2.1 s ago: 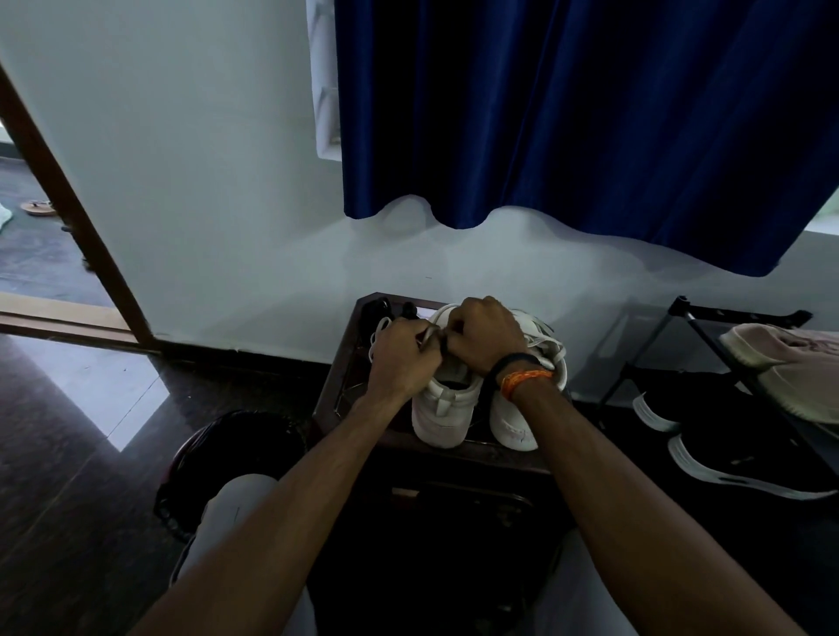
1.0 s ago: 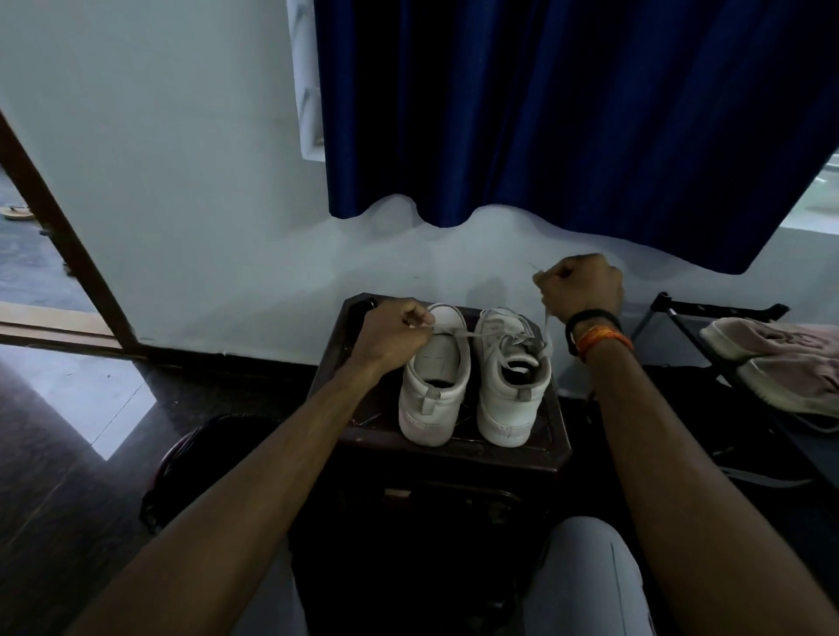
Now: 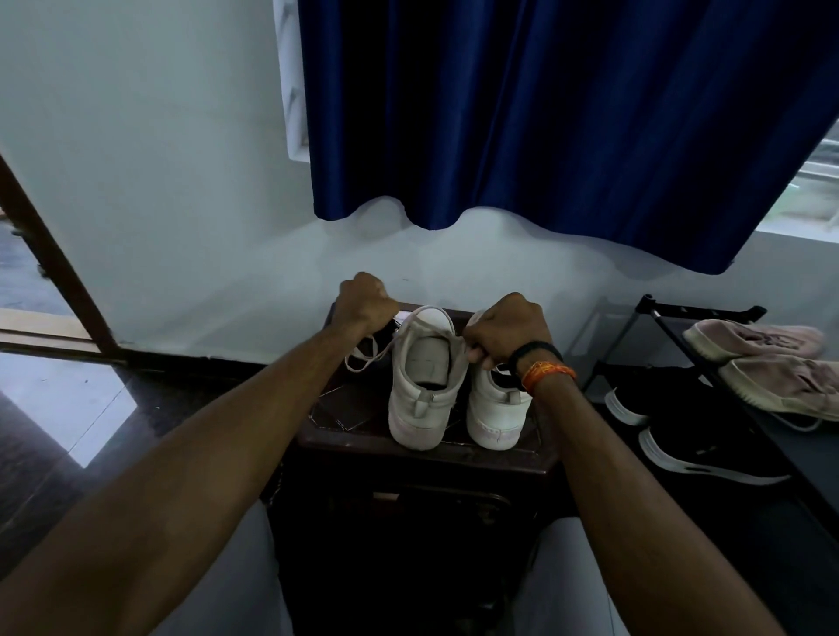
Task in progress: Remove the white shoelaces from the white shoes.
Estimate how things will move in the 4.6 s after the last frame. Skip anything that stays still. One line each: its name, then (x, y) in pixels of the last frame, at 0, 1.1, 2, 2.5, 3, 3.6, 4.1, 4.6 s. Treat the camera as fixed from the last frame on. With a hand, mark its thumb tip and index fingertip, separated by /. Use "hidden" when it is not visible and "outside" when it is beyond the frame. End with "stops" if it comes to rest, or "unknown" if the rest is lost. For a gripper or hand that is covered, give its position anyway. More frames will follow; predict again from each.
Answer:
white shoelace: (374, 344) (372, 332) (432, 326) (374, 346) (340, 320) (339, 328) (362, 342) (339, 327)
left hand: (388, 311)/(382, 313) (370, 296)/(368, 287) (415, 307)/(421, 305) (405, 302)/(412, 299) (437, 324)/(429, 319) (438, 341)/(441, 331) (374, 298)/(368, 293) (422, 339)/(408, 333)
right hand: (476, 339)/(471, 347) (476, 337)/(470, 347) (479, 340)/(475, 347) (480, 338)/(473, 349) (463, 335)/(470, 342) (468, 336)/(471, 348) (459, 339)/(464, 344) (440, 338)/(435, 330)

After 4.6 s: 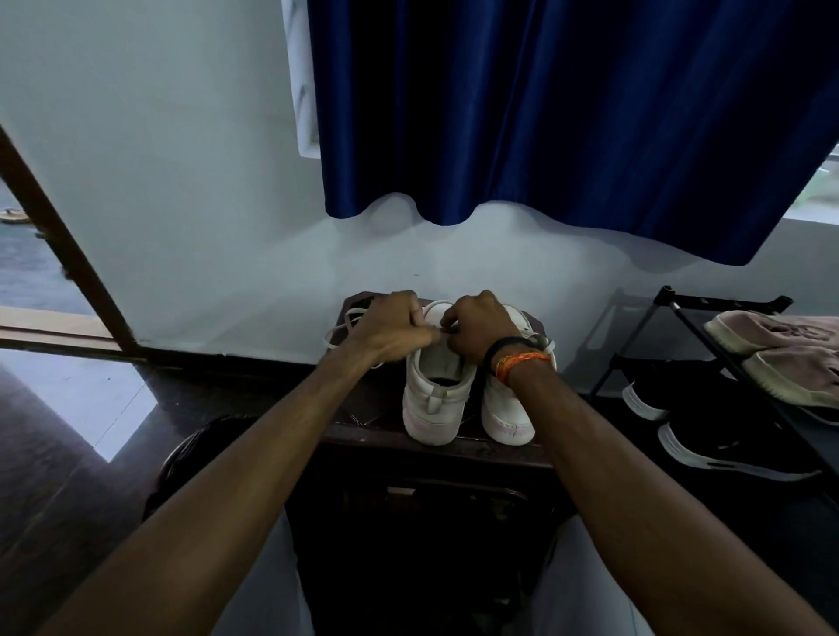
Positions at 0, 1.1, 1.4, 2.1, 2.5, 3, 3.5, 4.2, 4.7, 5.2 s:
white shoelace: (351, 323) (359, 325) (462, 314) (451, 320) (358, 327) (359, 324) (356, 327) (358, 326) (366, 324) (448, 295)
left hand: (435, 333)/(421, 328) (420, 337)/(421, 334) (416, 340)/(420, 333) (418, 338)/(419, 334) (419, 340)/(435, 321) (416, 337)/(431, 316) (418, 340)/(426, 337) (416, 340)/(426, 345) (416, 354)/(422, 347) (457, 365)/(445, 320)
right hand: (453, 332)/(448, 325) (433, 328)/(436, 322) (529, 283)/(535, 284) (503, 294)/(517, 292) (433, 328)/(439, 320) (494, 299)/(509, 289) (443, 313)/(460, 307) (448, 315)/(445, 314) (452, 306)/(461, 296) (448, 259)/(448, 264)

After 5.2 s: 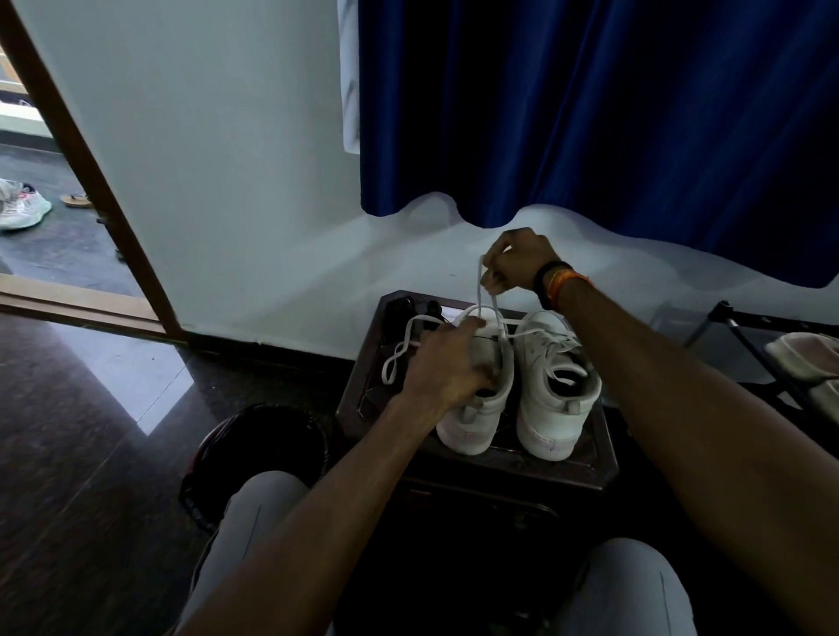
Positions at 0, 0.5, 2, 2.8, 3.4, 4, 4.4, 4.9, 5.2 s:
white shoelace: (488, 299) (492, 261) (480, 246) (484, 283) (466, 232) (480, 291) (486, 286) (487, 287) (495, 253)
white sneaker: (476, 391) (476, 388) (467, 380) (478, 386) (475, 383) (469, 374) (469, 374) (476, 386) (474, 380)
left hand: (495, 373)/(484, 325) (485, 373)/(479, 359) (485, 211)/(497, 226) (523, 330)/(478, 332) (508, 291)/(486, 291) (482, 259)/(491, 274) (506, 270)/(498, 272) (523, 341)/(486, 321) (523, 341)/(487, 330)
right hand: (491, 263)/(490, 267) (528, 182)/(511, 178) (462, 311)/(468, 315) (488, 269)/(493, 272) (480, 206)/(480, 198) (489, 298)/(475, 298) (478, 302)/(484, 310) (496, 271)/(495, 274) (511, 198)/(514, 198)

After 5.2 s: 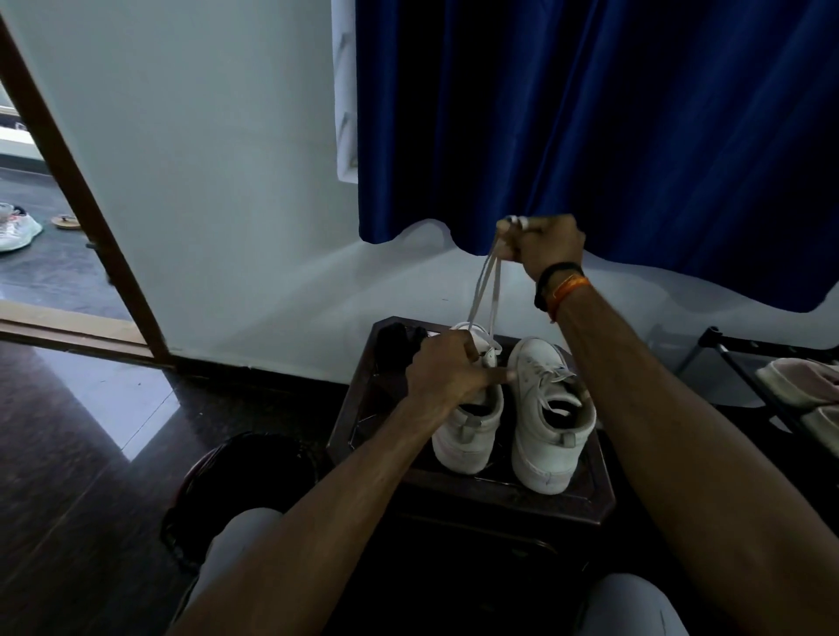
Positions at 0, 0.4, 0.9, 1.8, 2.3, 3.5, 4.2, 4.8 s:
white shoelace: (488, 282) (458, 283) (472, 314) (458, 307) (441, 287) (451, 308) (446, 327) (421, 355)
left hand: (517, 371)/(480, 360) (494, 308)/(464, 312) (471, 296)/(472, 308) (460, 294)/(471, 310) (445, 282)/(459, 290) (455, 318)/(458, 324) (439, 341)/(446, 340) (411, 336)/(439, 341)
right hand: (502, 228)/(505, 229) (456, 263)/(455, 269) (489, 326)/(487, 328) (466, 331)/(475, 334) (452, 292)/(453, 298) (458, 305)/(461, 309) (443, 317)/(440, 329) (437, 339)/(439, 337)

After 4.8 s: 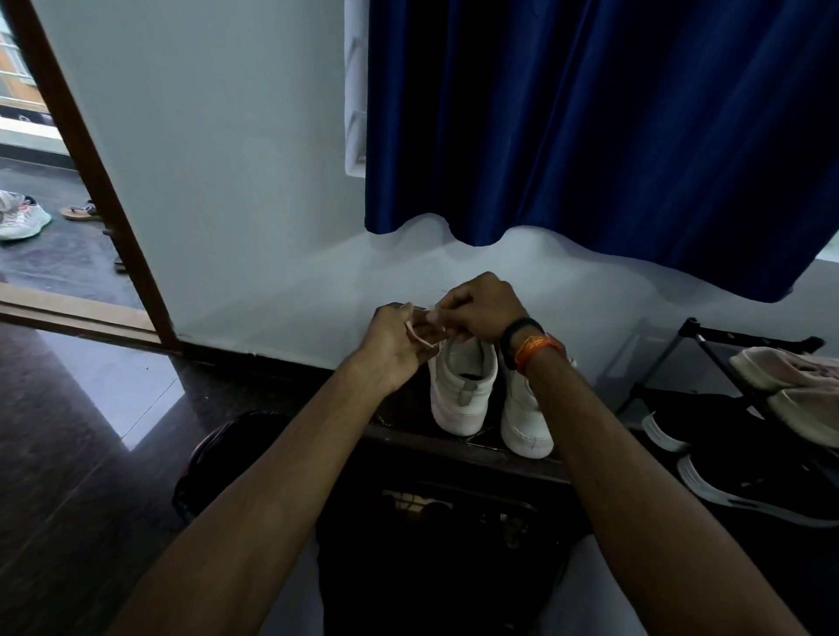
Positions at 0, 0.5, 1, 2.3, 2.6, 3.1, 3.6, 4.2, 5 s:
white shoelace: (421, 330) (420, 324) (424, 311) (440, 354) (423, 372) (429, 346) (422, 365) (395, 360) (425, 274)
left hand: (411, 314)/(437, 319) (413, 306)/(434, 311) (395, 283)/(402, 280) (305, 291)/(316, 286) (411, 268)/(420, 292) (450, 280)/(450, 306) (459, 286)/(474, 299) (457, 289)/(445, 310) (413, 264)/(411, 299)
right hand: (435, 316)/(437, 315) (416, 326)/(413, 332) (455, 323)/(452, 329) (586, 333)/(583, 339) (479, 290)/(478, 314) (465, 288)/(464, 309) (471, 299)/(469, 295) (455, 306)/(446, 259) (506, 288)/(499, 302)

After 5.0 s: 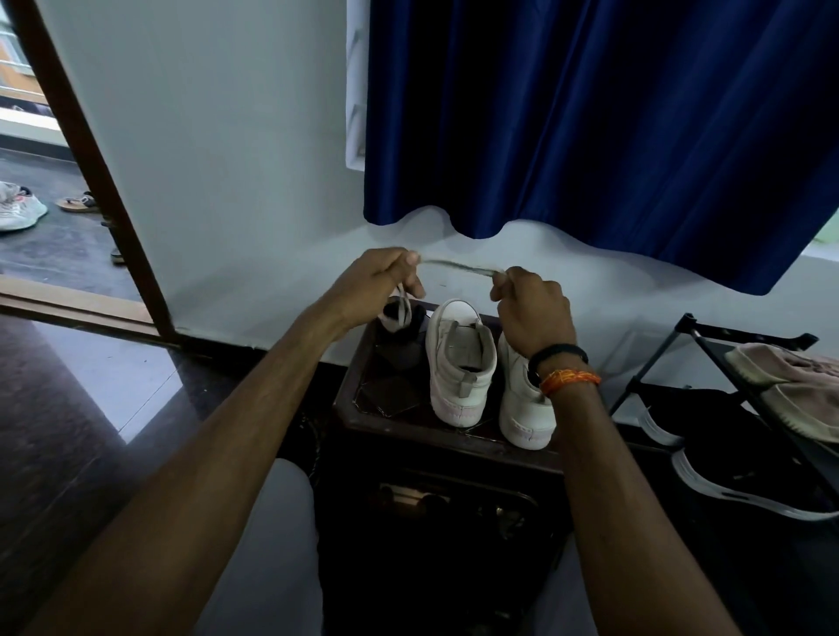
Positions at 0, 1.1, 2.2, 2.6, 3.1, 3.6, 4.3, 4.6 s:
white shoelace: (426, 266) (398, 293) (396, 343) (382, 360) (385, 368) (378, 363) (372, 358) (378, 355)
left hand: (415, 256)/(412, 291) (391, 259)/(402, 280) (400, 358)/(401, 367) (386, 373)/(391, 353) (377, 365)/(383, 357) (372, 351)/(376, 349) (381, 344)/(365, 354) (366, 361)/(365, 363)
right hand: (506, 281)/(499, 295) (394, 307)/(390, 323) (408, 339)/(392, 348) (390, 351)/(368, 366) (390, 336)/(376, 361) (377, 366)/(381, 374) (370, 369)/(370, 364) (380, 368)/(378, 360)

